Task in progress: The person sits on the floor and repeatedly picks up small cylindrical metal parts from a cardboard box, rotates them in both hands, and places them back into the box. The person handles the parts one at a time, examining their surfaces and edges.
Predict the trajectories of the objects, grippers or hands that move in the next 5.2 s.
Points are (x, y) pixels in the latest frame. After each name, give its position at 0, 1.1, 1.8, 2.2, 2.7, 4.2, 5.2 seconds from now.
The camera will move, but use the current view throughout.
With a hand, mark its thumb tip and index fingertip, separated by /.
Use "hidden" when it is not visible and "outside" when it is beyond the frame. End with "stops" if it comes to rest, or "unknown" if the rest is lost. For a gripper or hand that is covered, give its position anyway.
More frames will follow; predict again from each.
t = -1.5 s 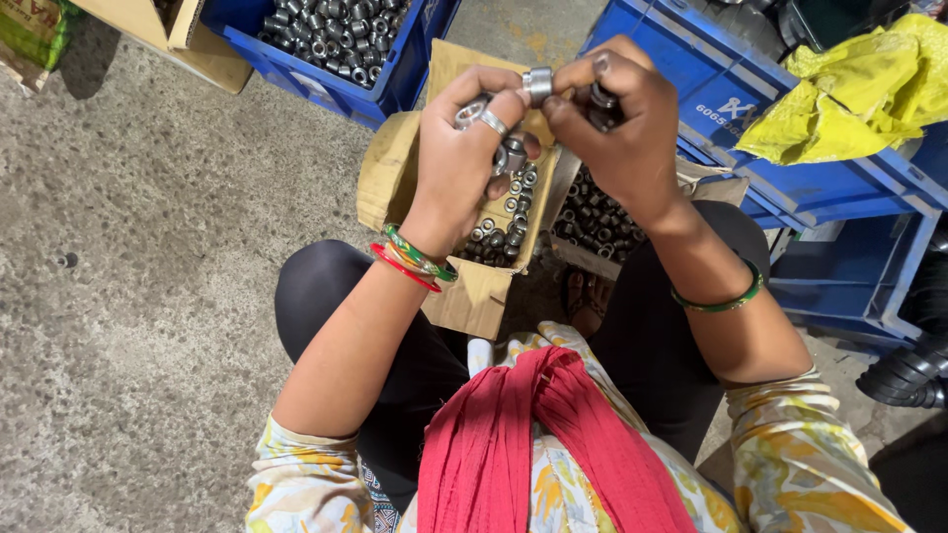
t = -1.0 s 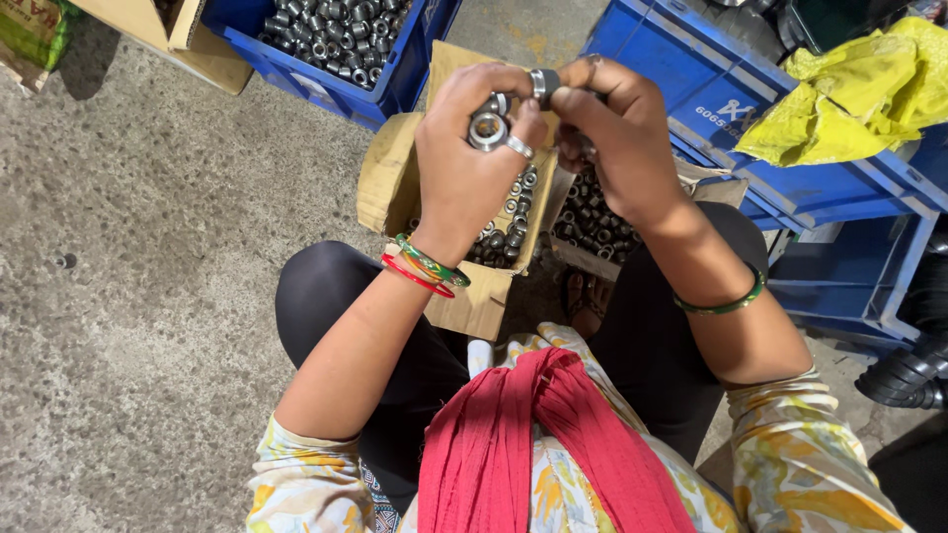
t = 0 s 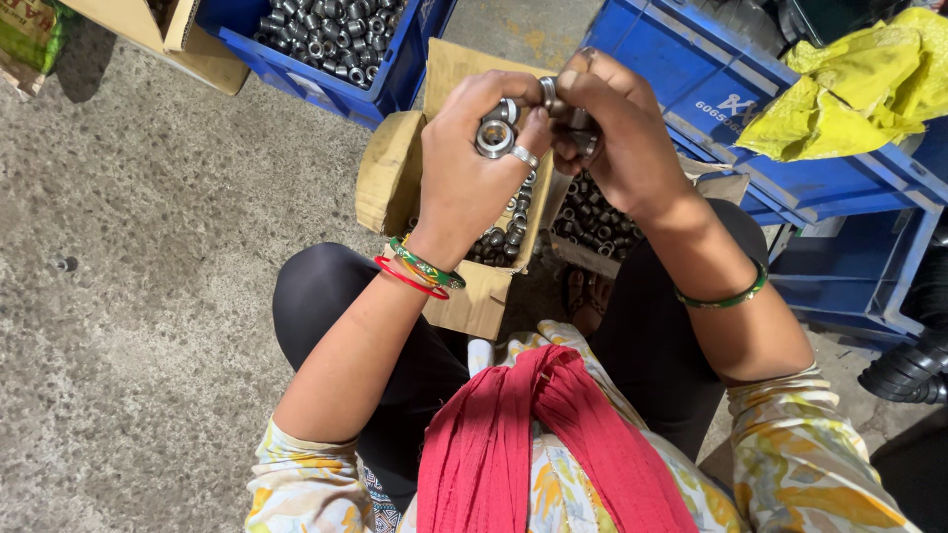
handful of cylindrical metal parts: (496, 130) (502, 148) (506, 156) (508, 153) (488, 140) (491, 153) (485, 138)
small bunch of metal parts: (581, 136) (594, 89) (598, 92) (581, 107) (585, 110) (603, 115) (605, 107)
cylindrical steel part: (552, 95) (550, 72) (550, 74) (568, 52) hidden hidden hidden
left hand: (534, 118)/(526, 98) (525, 84)/(539, 71) (516, 74)/(549, 94) (492, 55)/(558, 86) (472, 68)/(521, 41) (502, 90)/(517, 93) (520, 96)/(525, 103)
right hand: (572, 74)/(569, 103) (529, 85)/(555, 59) (529, 92)/(551, 53) (588, 46)/(563, 53) (547, 116)/(520, 87) (548, 103)/(551, 88) (553, 97)/(550, 85)

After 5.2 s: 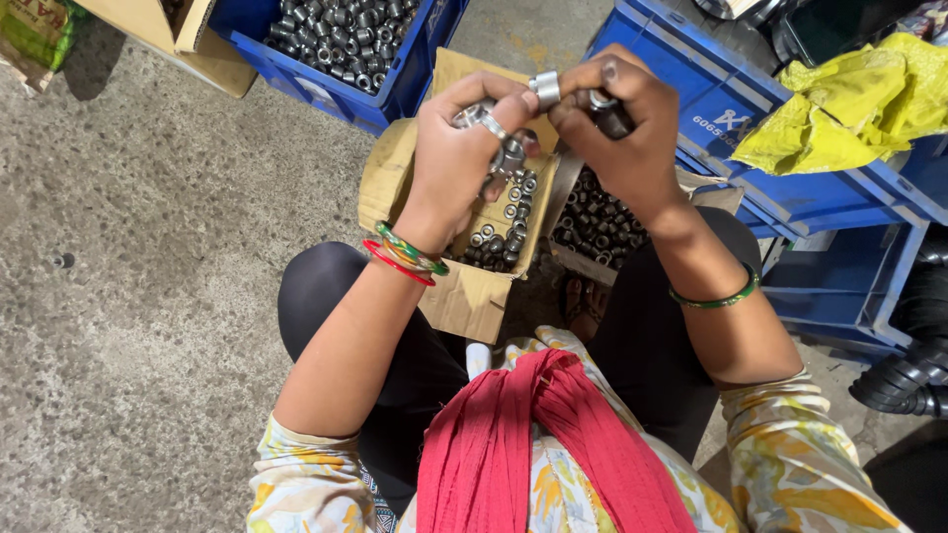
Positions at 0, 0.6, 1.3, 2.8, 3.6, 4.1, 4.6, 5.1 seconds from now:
handful of cylindrical metal parts: (493, 141) (494, 154) (491, 129) (369, 86) (482, 140) (486, 129) (494, 117) (480, 109)
small bunch of metal parts: (609, 114) (606, 124) (584, 132) hidden hidden hidden hidden hidden
cylindrical steel part: hidden hidden hidden hidden (527, 75) (531, 71) (548, 79) (539, 74)
left hand: (528, 101)/(532, 108) (505, 87)/(523, 96) (542, 121)/(527, 109) (312, 46)/(343, 32) (481, 61)/(498, 83) (508, 78)/(524, 80) (542, 93)/(535, 84) (523, 90)/(534, 80)
right hand: (559, 103)/(557, 92) (555, 114)/(553, 95) (578, 72)/(556, 101) unknown

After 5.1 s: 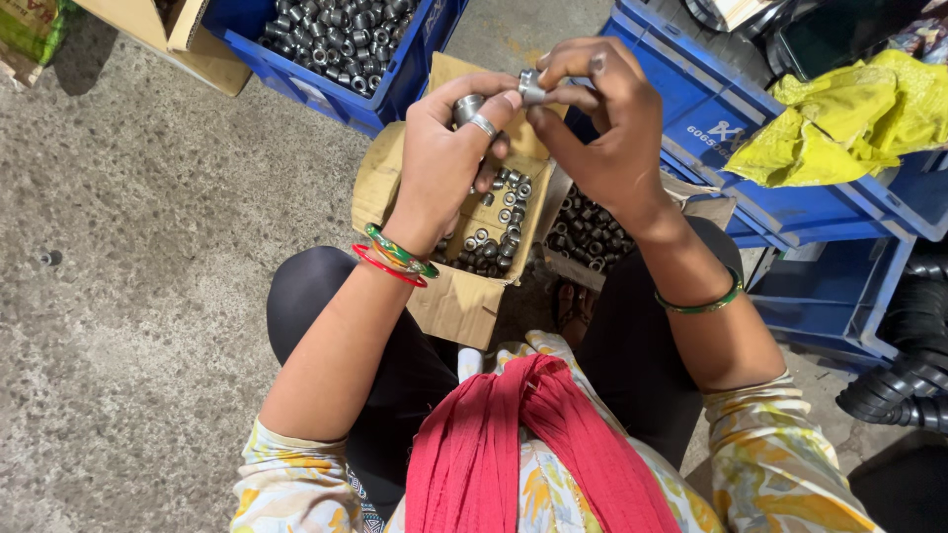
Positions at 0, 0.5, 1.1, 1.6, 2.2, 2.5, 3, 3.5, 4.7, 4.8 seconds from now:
handful of cylindrical metal parts: (472, 118) (478, 120) (480, 120) (477, 143) (480, 146) (479, 139) (489, 142) (477, 167) (491, 157) (485, 163)
cylindrical steel part: (532, 86) (541, 88) (539, 96) (523, 92) (521, 96) (529, 106) (566, 126) (600, 108) hidden hidden
cylindrical steel part: hidden hidden hidden hidden hidden hidden hidden (537, 81) (543, 105) (544, 102)
left hand: (515, 101)/(527, 92) (520, 107)/(529, 94) (515, 104)/(523, 100) (493, 82)/(508, 90) (494, 76)/(513, 84) (505, 82)/(512, 79) (469, 58)/(532, 86) (513, 94)/(530, 90) (516, 96)/(531, 116) (529, 102)/(535, 110)
right hand: (538, 108)/(547, 78) (557, 83)/(548, 76) (526, 113)/(545, 80) (540, 106)/(535, 78) (528, 120)/(550, 88) (524, 117)/(551, 66) (514, 138)/(518, 107) (544, 98)/(559, 82) (530, 116)/(555, 81) (535, 114)/(556, 81)

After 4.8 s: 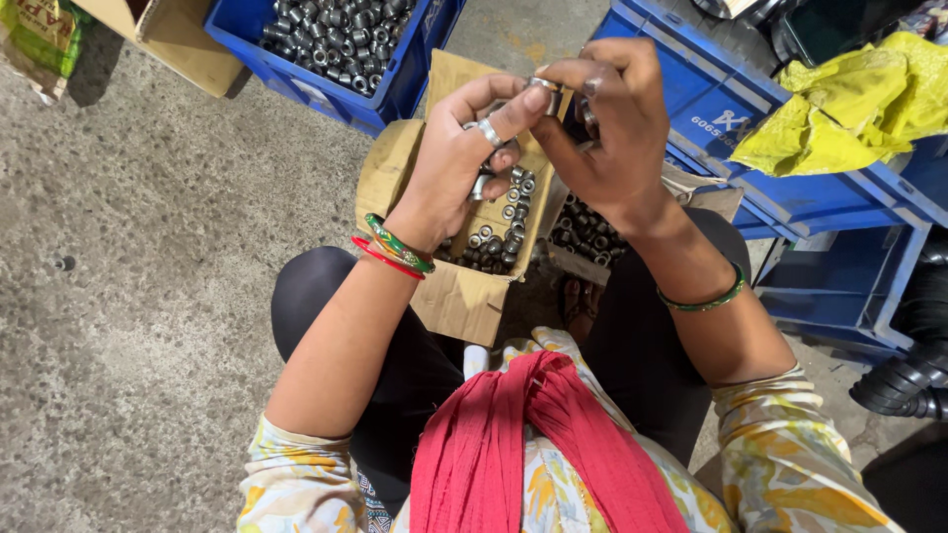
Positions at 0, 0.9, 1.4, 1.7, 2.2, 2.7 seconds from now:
handful of cylindrical metal parts: (486, 158) (489, 157) (489, 161) (486, 156) (474, 151) (464, 156)
cylindrical steel part: (544, 96) (542, 93) (536, 96) (540, 93) (580, 77) hidden
left hand: (528, 96)/(535, 104) (511, 80)/(526, 115) (507, 82)/(523, 120) (511, 85)/(528, 107) (463, 64)/(511, 72) (485, 82)/(512, 85)
right hand: (535, 108)/(555, 74) (526, 106)/(554, 71) (519, 110)/(548, 74) (519, 108)/(549, 68) (569, 78)/(560, 62) (521, 105)/(527, 87)

